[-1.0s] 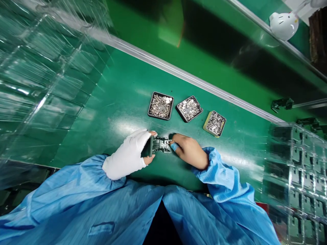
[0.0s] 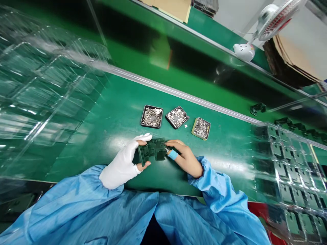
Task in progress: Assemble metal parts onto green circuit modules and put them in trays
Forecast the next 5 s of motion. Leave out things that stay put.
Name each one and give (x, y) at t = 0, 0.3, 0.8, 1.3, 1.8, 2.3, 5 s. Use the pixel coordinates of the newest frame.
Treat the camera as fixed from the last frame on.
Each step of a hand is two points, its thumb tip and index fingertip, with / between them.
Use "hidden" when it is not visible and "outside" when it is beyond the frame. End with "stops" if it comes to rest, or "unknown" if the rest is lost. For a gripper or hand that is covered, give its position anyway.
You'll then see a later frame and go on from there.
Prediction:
green plastic module: (152, 151) (156, 149) (146, 153) (151, 158) (148, 154) (149, 154) (229, 96)
dark L-shaped hex key: (167, 147) (169, 148) (173, 151) stops
left hand: (149, 158)/(148, 143) (151, 157)/(155, 137) (147, 161)/(148, 139) (160, 145)/(158, 143) (146, 146)/(151, 139) (148, 148)/(153, 142) (33, 147)/(53, 107)
right hand: (168, 150)/(166, 148) (158, 164)/(157, 160) (207, 131)/(202, 130) (172, 143)/(170, 145) (156, 146)/(154, 148) (153, 147)/(152, 149) (175, 126)/(170, 114)

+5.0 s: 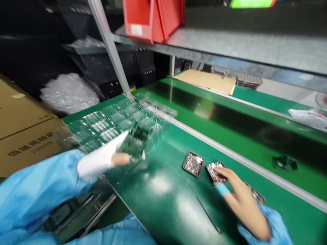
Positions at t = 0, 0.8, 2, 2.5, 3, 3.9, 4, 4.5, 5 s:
green plastic module: (135, 142) (179, 207) (179, 207) (181, 208) (182, 209) (186, 204) (187, 204) (187, 207) (187, 208)
left hand: (142, 170)/(148, 144) (192, 163)/(190, 164) (179, 221)/(182, 186) (182, 217)/(186, 196) (182, 215)/(186, 198) (185, 200)/(188, 191) (185, 202)/(189, 192) (186, 201)/(189, 197) (189, 219)/(190, 191)
right hand: (218, 186)/(214, 171) (196, 219)/(196, 192) (204, 202)/(203, 207) (192, 210)/(189, 211) (192, 208)/(189, 209) (194, 202)/(193, 204) (194, 202)/(192, 202) (196, 211)/(191, 201) (198, 201)/(195, 199)

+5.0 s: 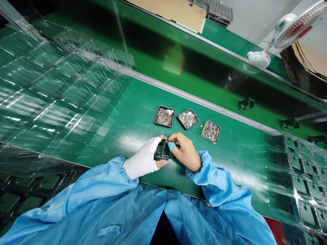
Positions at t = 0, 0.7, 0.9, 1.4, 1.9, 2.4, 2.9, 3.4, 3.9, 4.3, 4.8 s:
dark L-shaped hex key: hidden (181, 150) (181, 150) (181, 150) hidden hidden hidden hidden (180, 145) (176, 144) (173, 144)
left hand: (166, 157)/(165, 138) (164, 153)/(164, 136) (161, 151)/(161, 131) (160, 134)/(162, 132) (167, 146)/(164, 151) (164, 152)/(167, 138) (164, 155)/(167, 140) (161, 147)/(161, 150) (162, 162)/(162, 141) (156, 155)/(160, 140) (157, 155)/(160, 141)
right hand: (172, 143)/(169, 142) (182, 129)/(178, 127) (192, 122)/(188, 122) (189, 120)/(186, 121) (167, 150)/(168, 151) (173, 144)/(171, 147) (174, 145)/(171, 146) (170, 150)/(165, 150) (182, 146)/(179, 143) (182, 149)/(176, 147) (178, 152)/(173, 151)

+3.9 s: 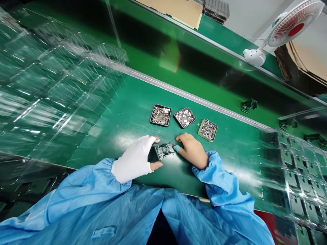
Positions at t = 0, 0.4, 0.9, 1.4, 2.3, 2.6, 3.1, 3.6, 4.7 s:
green plastic module: (163, 151) (157, 148) (160, 148) (159, 149) (161, 151) (163, 151) (166, 153) stops
dark L-shaped hex key: (176, 144) (172, 144) (169, 145) (169, 145) (190, 143) stops
left hand: (158, 162)/(157, 141) (152, 156)/(156, 139) (152, 156)/(156, 140) (154, 155)/(156, 141) (158, 155)/(162, 140) (157, 156)/(162, 138) (161, 144)/(164, 132) (169, 141)/(167, 142) (165, 141)/(166, 141)
right hand: (179, 145)/(175, 142) (178, 149)/(172, 146) (174, 152)/(170, 151) (175, 155)/(169, 154) (214, 132)/(210, 130) (215, 134)/(211, 133) (218, 132)/(214, 131) (176, 141)/(174, 142) (168, 145)/(167, 143)

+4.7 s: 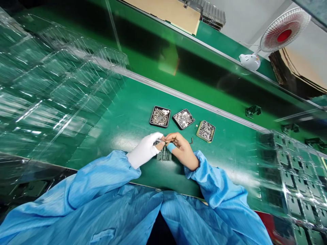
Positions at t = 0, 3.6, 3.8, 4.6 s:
green plastic module: hidden hidden (162, 148) (155, 148)
right hand: (167, 145)/(167, 143) (177, 127)/(177, 106) (164, 163)/(164, 135) (199, 126)/(199, 124)

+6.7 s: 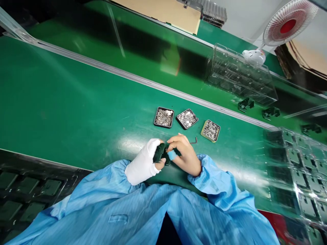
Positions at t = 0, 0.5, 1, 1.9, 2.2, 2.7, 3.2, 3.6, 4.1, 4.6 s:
left hand: (164, 158)/(164, 145) (165, 160)/(165, 147) (163, 148)/(167, 143) (162, 152)/(161, 137) (154, 137)/(151, 128) (154, 138)/(154, 130) (159, 135)/(161, 132) (171, 140)/(167, 146) (163, 153)/(165, 139) (165, 155)/(166, 140)
right hand: (169, 151)/(168, 153) (170, 150)/(168, 152) (169, 150)/(169, 151) (209, 123)/(203, 122) (191, 122)/(185, 122) (189, 121)/(185, 122) (190, 118)/(186, 120) (169, 143)/(170, 144) (172, 146)/(171, 148) (171, 146)/(168, 146)

